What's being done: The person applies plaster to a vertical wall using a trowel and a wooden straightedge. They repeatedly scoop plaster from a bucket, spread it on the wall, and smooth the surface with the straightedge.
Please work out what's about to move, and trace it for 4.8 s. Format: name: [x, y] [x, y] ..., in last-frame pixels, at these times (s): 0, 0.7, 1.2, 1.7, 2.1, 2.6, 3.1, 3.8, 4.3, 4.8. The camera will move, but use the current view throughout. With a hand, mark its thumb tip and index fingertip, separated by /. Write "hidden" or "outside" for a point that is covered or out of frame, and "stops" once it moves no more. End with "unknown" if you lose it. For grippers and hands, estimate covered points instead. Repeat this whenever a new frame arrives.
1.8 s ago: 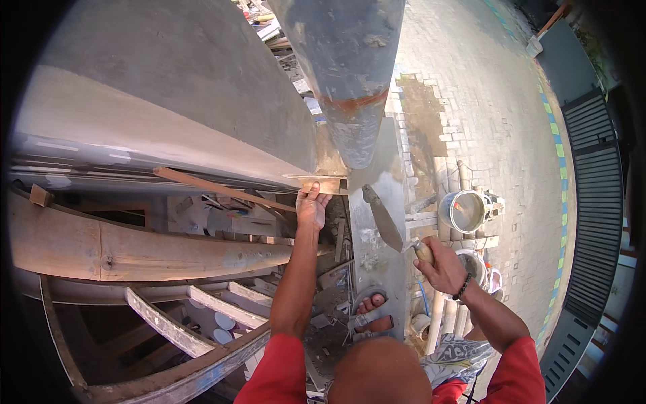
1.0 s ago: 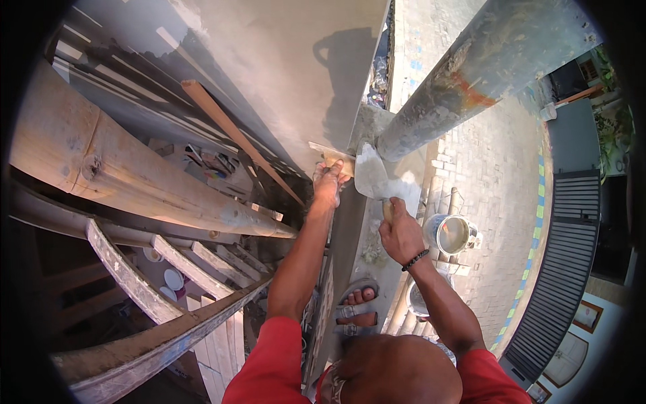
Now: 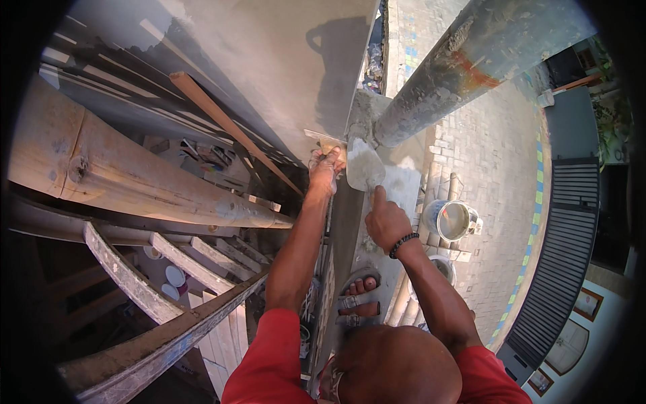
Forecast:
pointed metal trowel: [367, 173] [371, 195] [364, 167] [362, 167] [361, 179] [367, 167] [363, 166] [359, 187] [366, 161] [364, 167]
right hand: [375, 213]/[381, 196] [381, 237]/[387, 212] [367, 207]/[379, 185] [367, 205]/[376, 192] [368, 219]/[376, 203] [371, 211]/[382, 187] [367, 204]/[376, 192] [366, 230]/[373, 210] [367, 204]/[379, 181] [367, 205]/[376, 189]

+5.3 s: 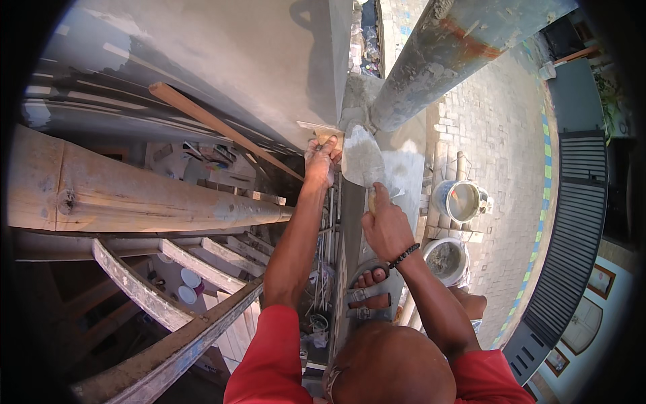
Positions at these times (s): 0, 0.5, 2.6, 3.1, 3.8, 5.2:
pointed metal trowel: [365, 166] [363, 155] [357, 177] [363, 177] [473, 254] [449, 282]
small wooden straightedge: [324, 133] [323, 133] [324, 133] [325, 133] [328, 137] [293, 129]
left hand: [335, 138]/[327, 138] [334, 138]/[326, 138] [332, 139]/[328, 138] [334, 136]/[328, 138] [325, 135]/[321, 133] [293, 131]/[296, 130]
right hand: [371, 215]/[380, 188] [362, 196]/[374, 179] [368, 220]/[373, 195] [370, 221]/[377, 199] [481, 286]/[480, 282] [427, 293]/[430, 294]

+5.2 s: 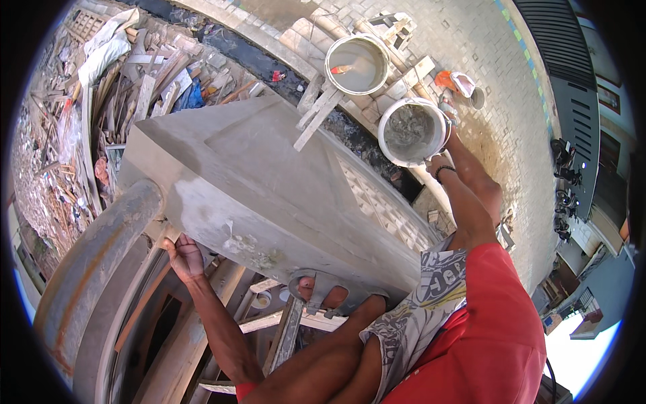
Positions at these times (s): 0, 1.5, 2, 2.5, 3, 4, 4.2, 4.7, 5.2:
pointed metal trowel: [442, 136] [422, 149] [402, 143] [224, 243] [196, 220] [200, 219] [204, 223] [204, 228] [189, 228]
small wooden straightedge: [165, 234] [165, 233] [175, 227] [181, 217] [181, 213] [179, 217] stops
left hand: [164, 241]/[169, 227] [165, 241]/[170, 229] [172, 236]/[176, 225] [177, 220]/[178, 216] stops
right hand: [428, 169]/[433, 164] [416, 175]/[417, 170] [430, 176]/[428, 155] [275, 248]/[258, 226] [245, 235]/[227, 216] [238, 241]/[235, 226] [244, 242]/[240, 228] [247, 253]/[243, 234] [225, 253]/[222, 237]

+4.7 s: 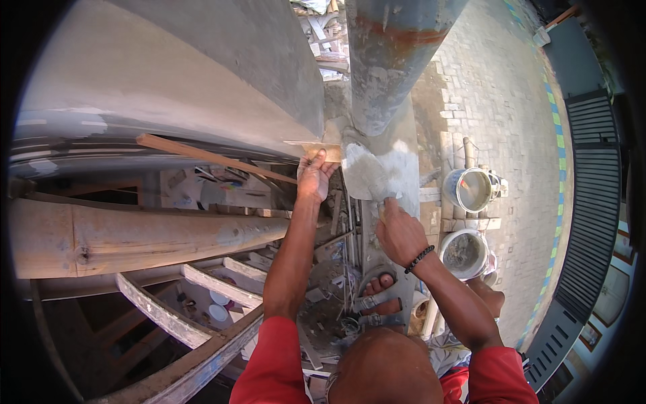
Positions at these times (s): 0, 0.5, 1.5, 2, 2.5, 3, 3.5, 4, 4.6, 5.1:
pointed metal trowel: [369, 179] [358, 166] [350, 157] [368, 180] [386, 180] [383, 184] [384, 194] [384, 177] [381, 173] [378, 170]
right hand: [383, 222]/[392, 209] [362, 207]/[373, 197] [350, 196]/[363, 188] [381, 224]/[387, 214] [399, 219]/[405, 211] [403, 227]/[410, 212] [407, 232]/[412, 220] [405, 215]/[411, 204] unknown

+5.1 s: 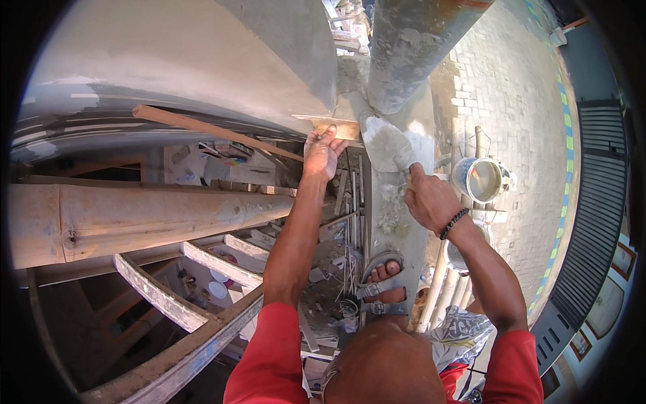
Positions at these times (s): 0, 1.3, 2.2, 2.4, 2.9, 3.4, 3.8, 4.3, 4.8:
pointed metal trowel: [392, 150] [411, 180] [424, 171] [417, 153] [413, 160] [410, 160] [406, 170] [398, 177] [382, 154]
right hand: [413, 191]/[420, 180] [436, 219]/[442, 206] [452, 211]/[458, 199] [443, 191]/[449, 178] [443, 200]/[449, 183] [441, 198]/[445, 184] [441, 207]/[444, 191] [432, 211]/[437, 198] [402, 194]/[411, 184]

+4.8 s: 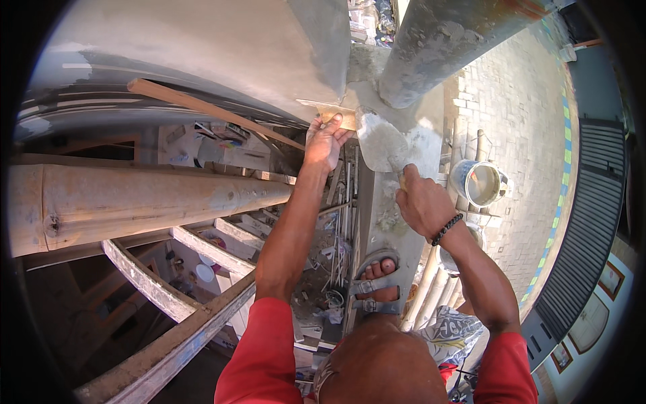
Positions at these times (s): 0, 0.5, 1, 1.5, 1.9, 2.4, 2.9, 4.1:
pointed metal trowel: [387, 148] [374, 144] [378, 130] [371, 136] [364, 128] [372, 137] [399, 159] [399, 166]
right hand: [404, 192]/[414, 182] [394, 188]/[404, 178] [392, 174]/[403, 167] [371, 181]/[385, 171] [359, 166]/[374, 164] [371, 181]/[384, 176] [403, 200]/[414, 197] [421, 208]/[429, 199]

